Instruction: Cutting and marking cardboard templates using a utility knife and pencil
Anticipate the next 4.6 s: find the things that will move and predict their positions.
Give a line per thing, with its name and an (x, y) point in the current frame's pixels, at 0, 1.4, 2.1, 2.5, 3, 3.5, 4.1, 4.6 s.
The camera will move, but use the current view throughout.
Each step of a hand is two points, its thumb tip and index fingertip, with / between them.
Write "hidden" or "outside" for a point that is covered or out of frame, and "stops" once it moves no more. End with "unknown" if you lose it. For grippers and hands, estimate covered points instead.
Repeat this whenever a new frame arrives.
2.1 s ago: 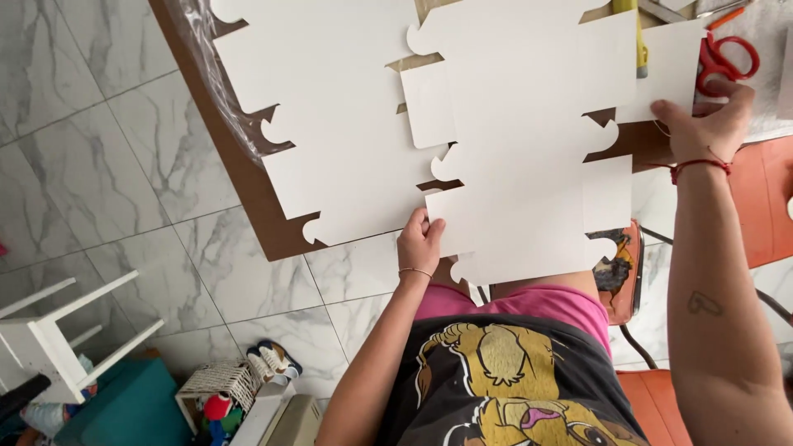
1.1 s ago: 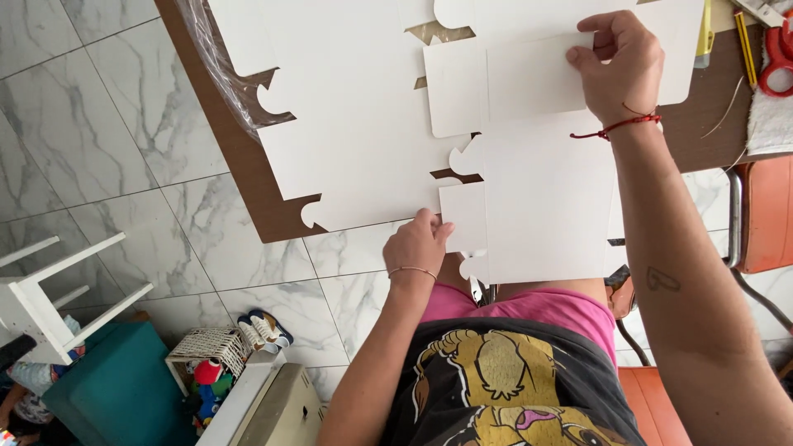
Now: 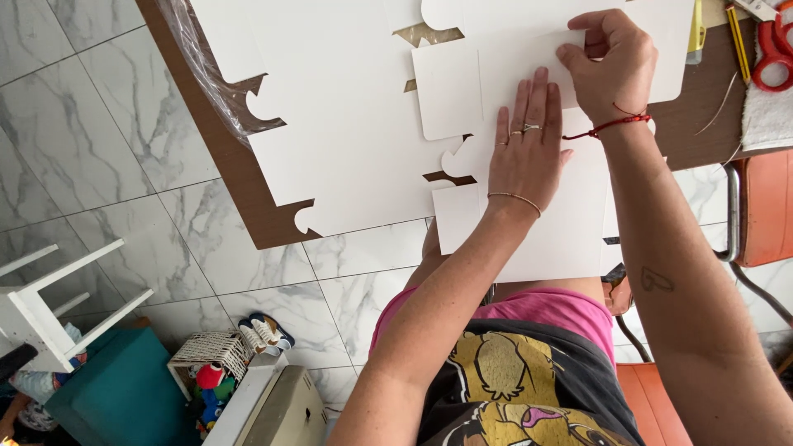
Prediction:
yellow and black pencil: (739, 43) hidden (739, 48) (646, 61) (490, 81) (481, 38) (513, 22) (615, 14)
right hand: (565, 50)/(572, 30) outside (748, 6)/(760, 17) (758, 1)/(740, 25) (502, 85)/(493, 86) (497, 31)/(491, 45) (524, 25)/(520, 22) (622, 14)/(623, 5)

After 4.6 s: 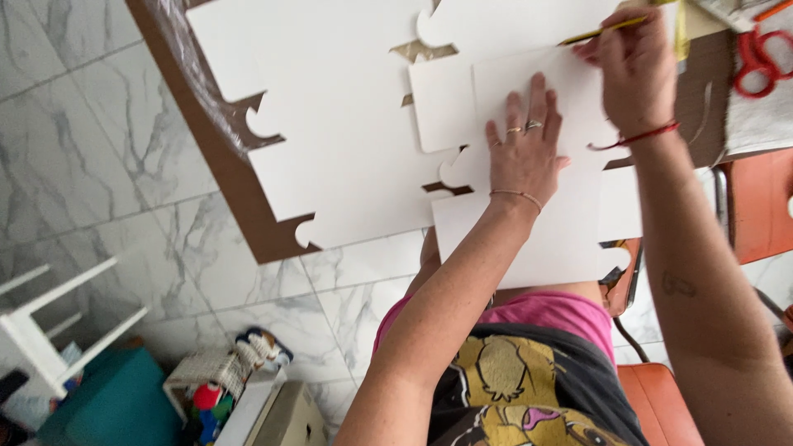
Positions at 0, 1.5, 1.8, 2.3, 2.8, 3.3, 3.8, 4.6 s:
yellow and black pencil: (603, 31) (518, 128) (519, 127) (618, 113) (565, 123) (523, 126) (580, 115) (734, 64)
left hand: (564, 162)/(551, 93) (481, 110)/(527, 97) (485, 109)/(524, 102) (477, 108)/(524, 98) (480, 113)/(530, 94) (484, 113)/(531, 95) (478, 112)/(529, 93) (497, 116)/(489, 74)
right hand: (610, 31)/(610, 22) (522, 129)/(519, 126) (523, 129)/(520, 124) (626, 114)/(624, 111) (569, 124)/(569, 121) (523, 128)/(521, 126) (586, 113)/(585, 113) (727, 82)/(760, 46)

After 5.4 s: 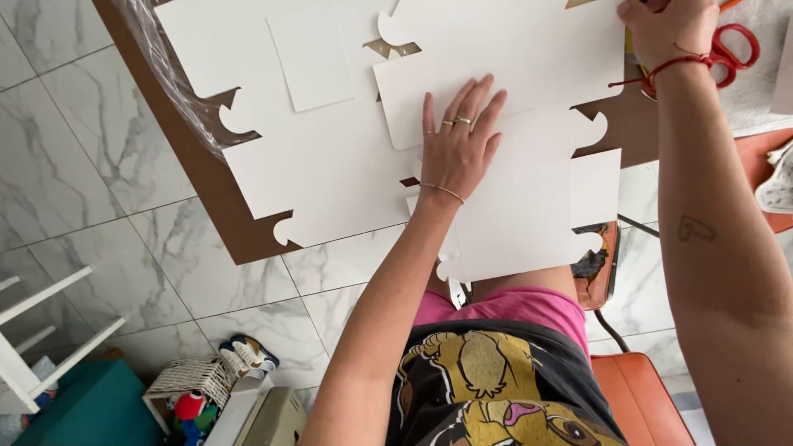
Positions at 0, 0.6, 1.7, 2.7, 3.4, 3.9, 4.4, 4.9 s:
yellow utility knife: (632, 31) (641, 39) (532, 71) (531, 77) (535, 109) (539, 128) (540, 134) (541, 135)
left hand: (494, 130)/(501, 94) (508, 117)/(491, 91) (497, 90)/(506, 63) (499, 94)/(508, 61) stops
right hand: (628, 8)/(648, 19) (642, 62)/(655, 22) (550, 98)/(549, 59) (551, 108)/(545, 68) (551, 142)/(551, 100) (551, 161)/(552, 122) (553, 170)/(553, 128) (551, 172)/(550, 129)

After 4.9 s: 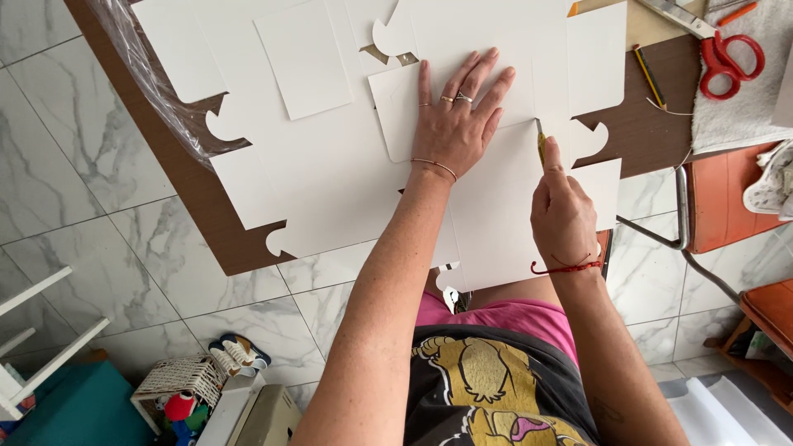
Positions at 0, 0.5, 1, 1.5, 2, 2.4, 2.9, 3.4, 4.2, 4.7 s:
large white die-cut cardboard template: (503, 140) (505, 139) (539, 121) (566, 65) stops
yellow utility knife: (543, 151) (633, 199) (672, 198) (728, 17) (528, 85) (527, 84) (529, 102) (532, 117) (536, 154) (537, 169)
left hand: (500, 102)/(512, 67) (485, 63)/(502, 46) (441, 10)/(413, 4) (416, 141)/(382, 116) (505, 145)/(491, 63) (508, 146)/(492, 64) stops
right hand: (550, 184)/(550, 141) (624, 218)/(611, 217) (668, 210)/(668, 232) (711, 63)/(696, 80) (537, 111)/(537, 67) (539, 110)/(537, 70) (540, 129)/(539, 87) (541, 146)/(541, 104) (545, 183)/(544, 144) (550, 200)/(546, 163)

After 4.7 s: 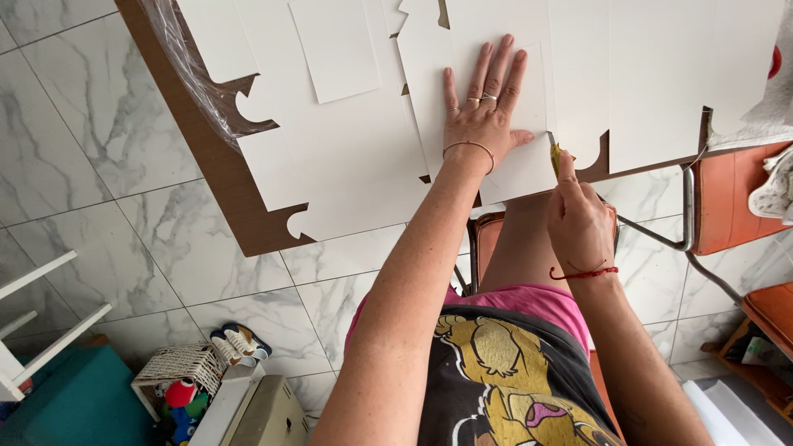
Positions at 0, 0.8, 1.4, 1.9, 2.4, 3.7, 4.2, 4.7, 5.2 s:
large white die-cut cardboard template: (593, 62) (593, 62) (595, 80) (539, 53) (495, 51) stops
yellow utility knife: (556, 161) (632, 195) (680, 173) (781, 79) (589, 121) (570, 119) (570, 135) (570, 155) (570, 170)
left hand: (532, 136)/(520, 56) (522, 107)/(516, 27) (489, 18)/(477, 6) (402, 143)/(396, 156) (499, 146)/(512, 116) (525, 134)/(546, 75) stops
right hand: (567, 191)/(566, 155) (626, 218)/(620, 220) (674, 174)/(668, 170) (760, 95)/(757, 95) (577, 147)/(604, 108) (565, 144)/(570, 147) (564, 161)/(571, 163) (563, 182)/(569, 184) (564, 195)/(569, 202)

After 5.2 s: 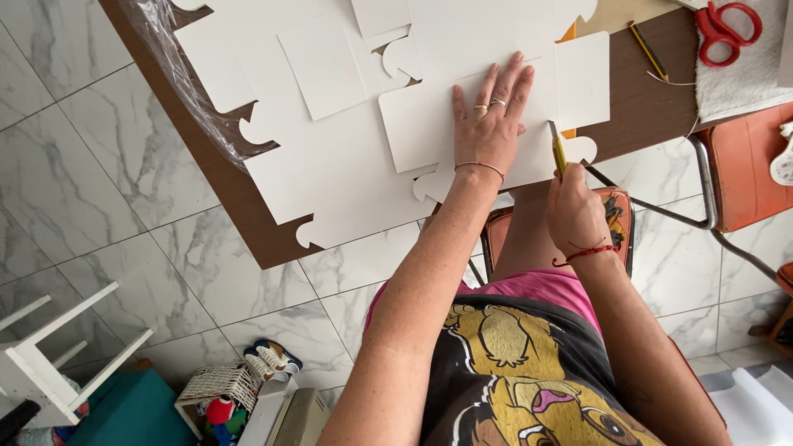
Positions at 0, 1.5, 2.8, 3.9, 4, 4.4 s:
large white die-cut cardboard template: (477, 53) (475, 34) (421, 85) stops
yellow utility knife: (559, 156) (609, 171) (522, 25) (520, 46) (523, 55) (528, 68)
left hand: (517, 128)/(528, 71) outside (509, 108)/(489, 17) stops
right hand: (555, 181)/(562, 187) (598, 174)/(588, 166) (533, 51)/(529, 2) (532, 78)/(525, 26) (533, 89)/(531, 38) (538, 102)/(536, 53)

